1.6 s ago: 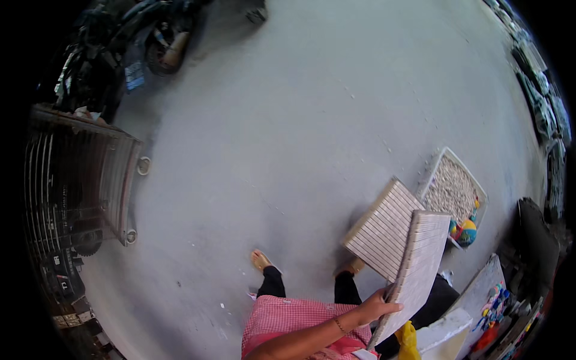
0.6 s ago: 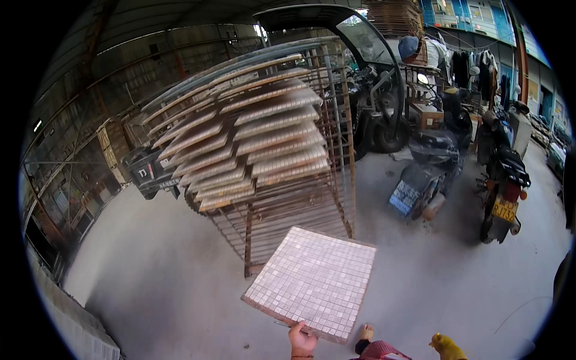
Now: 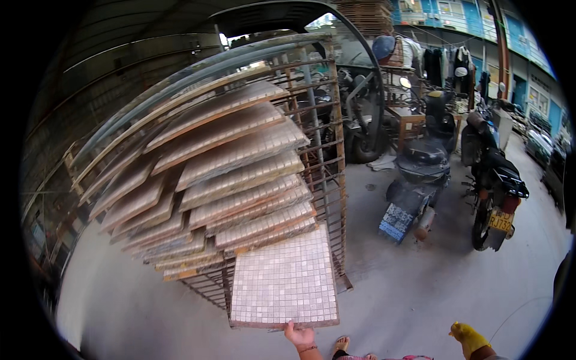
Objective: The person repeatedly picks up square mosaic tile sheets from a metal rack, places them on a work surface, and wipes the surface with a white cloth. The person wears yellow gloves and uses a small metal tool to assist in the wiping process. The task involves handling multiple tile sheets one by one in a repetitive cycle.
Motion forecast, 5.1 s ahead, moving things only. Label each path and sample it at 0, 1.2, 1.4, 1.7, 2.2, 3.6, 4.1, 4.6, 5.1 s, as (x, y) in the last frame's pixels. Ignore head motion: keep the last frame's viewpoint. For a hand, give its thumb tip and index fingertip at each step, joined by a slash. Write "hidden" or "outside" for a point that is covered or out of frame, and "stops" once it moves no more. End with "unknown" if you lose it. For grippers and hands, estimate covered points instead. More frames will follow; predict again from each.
square mosaic tile board: (283, 274) (284, 252) (278, 249) (264, 243) hidden hidden hidden hidden hidden
left hand: (291, 322)/(287, 309) (277, 260)/(276, 255) (274, 260)/(275, 254) (269, 253)/(274, 249) (345, 311)/(341, 311) unknown
right hand: (454, 325)/(451, 334) (431, 342)/(427, 352) (428, 350)/outside outside outside unknown

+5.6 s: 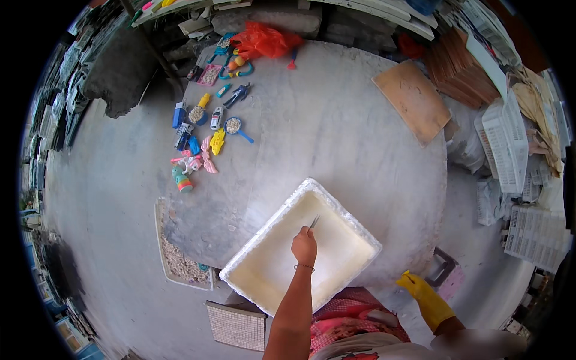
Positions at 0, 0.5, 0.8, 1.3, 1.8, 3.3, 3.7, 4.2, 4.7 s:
small metal tweezers: (313, 223) (309, 228) (308, 236) (296, 259) (306, 326) hidden (259, 341) (262, 340) (284, 349)
white mesh sheet: hidden hidden hidden (303, 229) (307, 228) (219, 353) (228, 352) (221, 344) (231, 348)
left hand: (310, 231)/(308, 233) (306, 233)/(305, 235) (305, 242)/(304, 244) (292, 266)/(291, 266) (304, 332)/(303, 331) (279, 354)/(281, 352) (257, 340)/(260, 334) (260, 340)/(262, 334) (283, 347)/(285, 343)
right hand: (403, 278)/(401, 281) (404, 276)/(400, 276) (400, 276)/(398, 281) (309, 268)/(309, 248) (312, 244)/(307, 234) (195, 351)/(193, 339) (210, 356)/(214, 338) (204, 348)/(200, 339) (221, 350)/(219, 342)

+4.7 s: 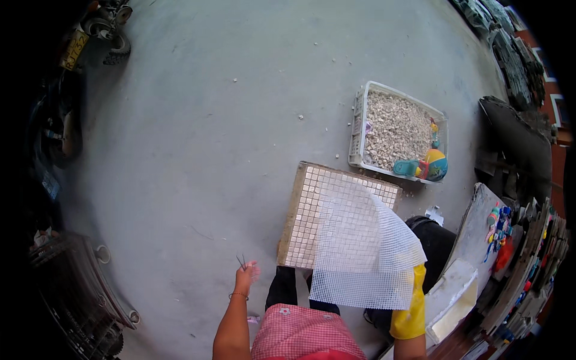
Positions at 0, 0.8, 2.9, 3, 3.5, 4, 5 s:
small metal tweezers: (242, 262) (270, 269) (247, 292) (245, 282) (242, 264) (253, 256) (267, 233)
white mesh sheet: (364, 250) (421, 255) (350, 240) (341, 240) (343, 234) (344, 237) (348, 236)
left hand: (250, 263)/(255, 263) (278, 273)/(279, 276) (257, 295)/(259, 299) (254, 286)/(253, 289) (248, 267)/(245, 271) (251, 258)/(254, 267) (264, 237)/(264, 247)
right hand: (410, 263)/(407, 248) (458, 283)/(457, 259) (383, 257)/(368, 249) (377, 259)/(363, 252) (372, 250)/(361, 243) stops

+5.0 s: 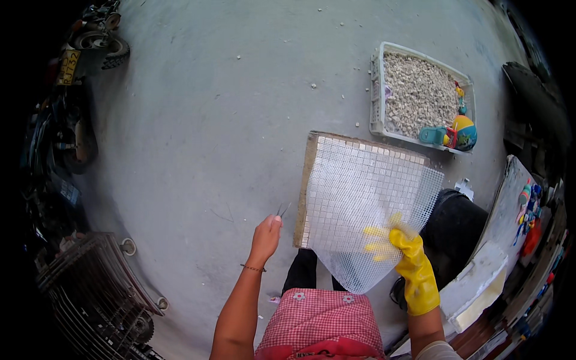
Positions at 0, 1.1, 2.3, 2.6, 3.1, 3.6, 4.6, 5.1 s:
small metal tweezers: (281, 212) (314, 260) stops
white mesh sheet: (367, 216) (362, 210) (362, 197) stops
left hand: (277, 217)/(279, 227) (318, 264)/(319, 271) (315, 261)/(317, 266) stops
right hand: (398, 230)/(381, 223) (404, 221)/(392, 213) (408, 217)/(400, 209) (410, 213)/(402, 206) (415, 209)/(407, 202) (420, 207)/(413, 203) (418, 215)/(416, 211) (410, 224)/(415, 212)

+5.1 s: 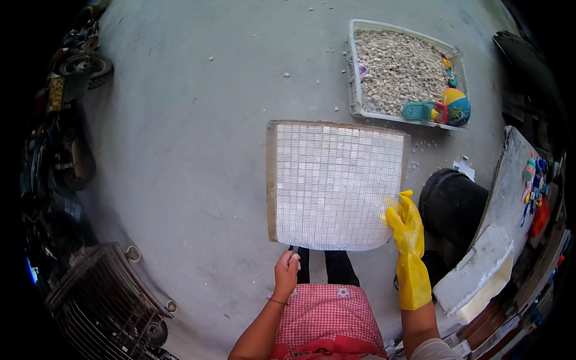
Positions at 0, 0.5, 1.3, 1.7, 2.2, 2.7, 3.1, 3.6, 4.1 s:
small metal tweezers: (294, 250) (297, 251) (295, 254) (283, 264) (282, 295) (280, 291) (280, 293) (280, 287) (276, 286)
left hand: (297, 256)/(300, 259) (299, 255)/(302, 261) (297, 258)/(297, 267) (285, 272)/(285, 279) (284, 299)/(283, 307) (282, 296)/(282, 305) (282, 297)/(284, 304) (280, 292)/(281, 301) (277, 290)/(277, 299)
right hand: (392, 210)/(399, 197) (401, 204)/(409, 192) (316, 243)/(309, 232) (311, 248)/(305, 239) (300, 250)/(302, 233) (319, 158)/(323, 131) (283, 218)/(276, 198) (296, 221)/(290, 197) (342, 190)/(352, 168)

